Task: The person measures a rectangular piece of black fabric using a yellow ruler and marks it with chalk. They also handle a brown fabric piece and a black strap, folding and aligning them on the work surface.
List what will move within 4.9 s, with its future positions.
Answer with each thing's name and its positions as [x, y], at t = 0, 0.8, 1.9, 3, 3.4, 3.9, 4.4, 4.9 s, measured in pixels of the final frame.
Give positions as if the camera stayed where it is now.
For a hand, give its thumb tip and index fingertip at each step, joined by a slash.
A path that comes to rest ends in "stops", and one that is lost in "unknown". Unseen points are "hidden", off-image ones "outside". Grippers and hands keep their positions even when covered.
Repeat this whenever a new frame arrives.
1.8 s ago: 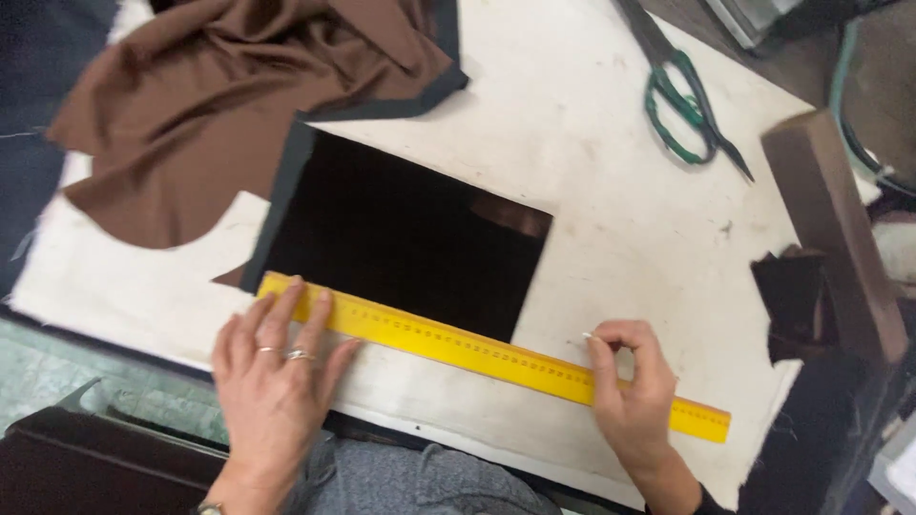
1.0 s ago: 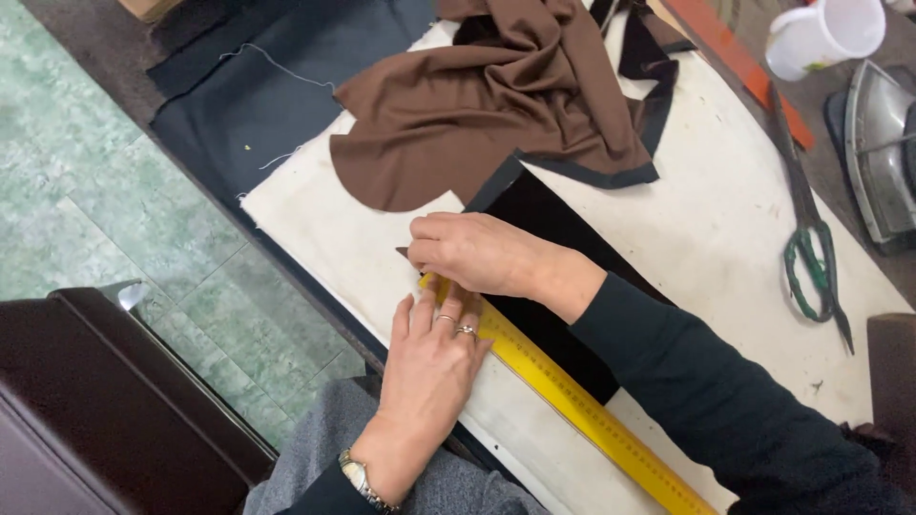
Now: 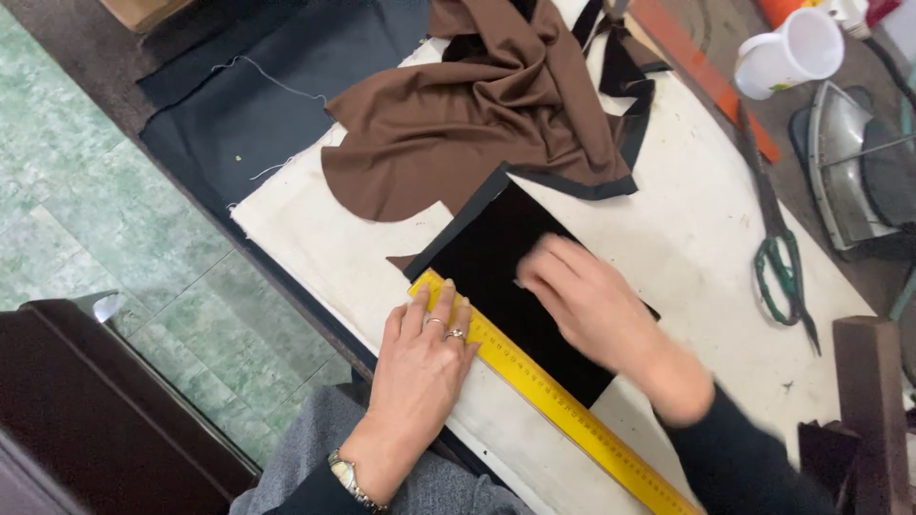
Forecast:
yellow ruler: [557, 406] [562, 407] [382, 348] [369, 353] stops
small white tailor's chalk: [520, 283] hidden [528, 204] [525, 208] stops
left hand: [476, 344]/[463, 302] [470, 356]/[469, 307] [414, 356]/[389, 303] [405, 354]/[384, 305] [403, 352]/[385, 304] [403, 353]/[384, 305] [403, 350]/[384, 305] [514, 289]/[504, 252]
right hand: [527, 284]/[527, 286] [656, 436]/[666, 436] [534, 209]/[529, 198] [530, 211]/[525, 201] [531, 213]/[525, 203] [530, 211]/[526, 204] stops

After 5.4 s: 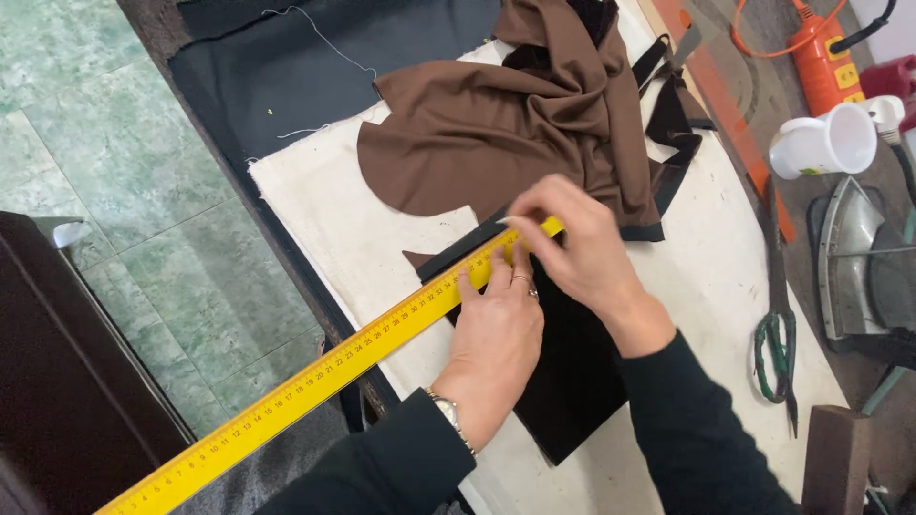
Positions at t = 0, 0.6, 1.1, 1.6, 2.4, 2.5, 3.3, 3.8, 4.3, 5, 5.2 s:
yellow ruler: [358, 353] [364, 352] [366, 351] [364, 353] [372, 351] [374, 351] [375, 350] [376, 350] [386, 349] [408, 330] [438, 357]
small white tailor's chalk: [504, 220] hidden hidden hidden hidden hidden hidden hidden hidden [564, 236] [535, 290]
left hand: [516, 316]/[518, 282] [510, 310]/[518, 320] [505, 311]/[518, 324] [515, 312]/[521, 295] [516, 311]/[522, 281] [512, 313]/[522, 279] [512, 317]/[524, 280] [531, 299]/[539, 268] [540, 297]/[546, 259] [308, 444]/[286, 371] [286, 438]/[302, 382]
right hand: [510, 219]/[510, 217] [446, 279]/[441, 282] [444, 295]/[426, 295] [495, 252]/[479, 250] [510, 230]/[505, 238] [527, 216]/[523, 226] [542, 199]/[541, 214] [529, 225]/[522, 234] [576, 196]/[574, 200] [562, 239]/[568, 239] [546, 292]/[544, 286]

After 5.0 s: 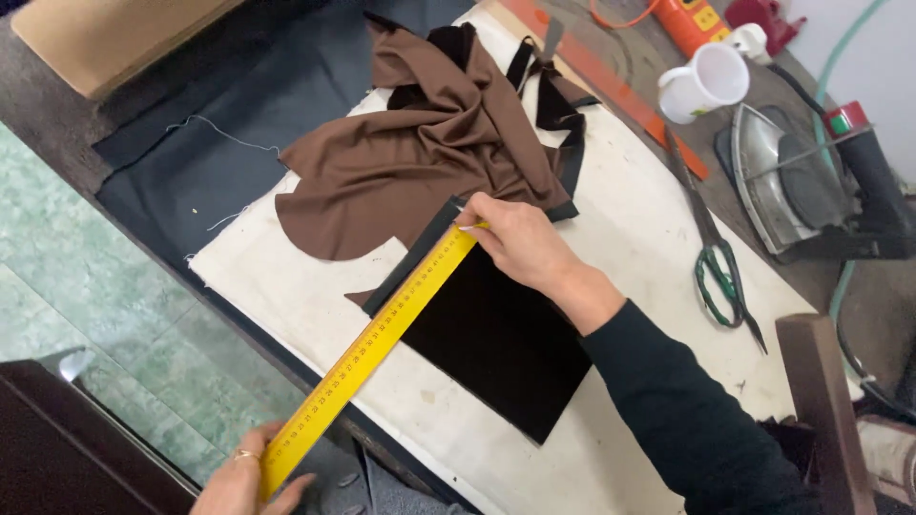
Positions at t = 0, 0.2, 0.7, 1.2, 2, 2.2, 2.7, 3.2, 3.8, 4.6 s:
yellow ruler: [369, 351] [397, 366] [643, 259] [659, 277] [591, 395] [592, 395] [585, 390] [582, 386] [668, 321] [668, 321]
small white tailor's chalk: [467, 227] [439, 279] [700, 323] [694, 336] [652, 415] [653, 416] [649, 416] [666, 408] [717, 362] [615, 274]
left hand: [310, 480]/[275, 420] [283, 478]/[287, 424] [364, 306]/[363, 290] [333, 277]/[325, 281] [443, 322]/[458, 294] [446, 321]/[459, 294] [448, 315]/[462, 291] [445, 319]/[458, 289] [425, 313]/[428, 277] [419, 308]/[423, 275]
right hand: [467, 231]/[469, 229] [454, 280]/[449, 276] [713, 329]/[717, 338] [710, 341]/[711, 349] [668, 426]/[669, 420] [668, 426]/[671, 419] [669, 423]/[672, 420] [684, 417]/[685, 417] [729, 367]/[734, 373] [718, 278]/[735, 250]

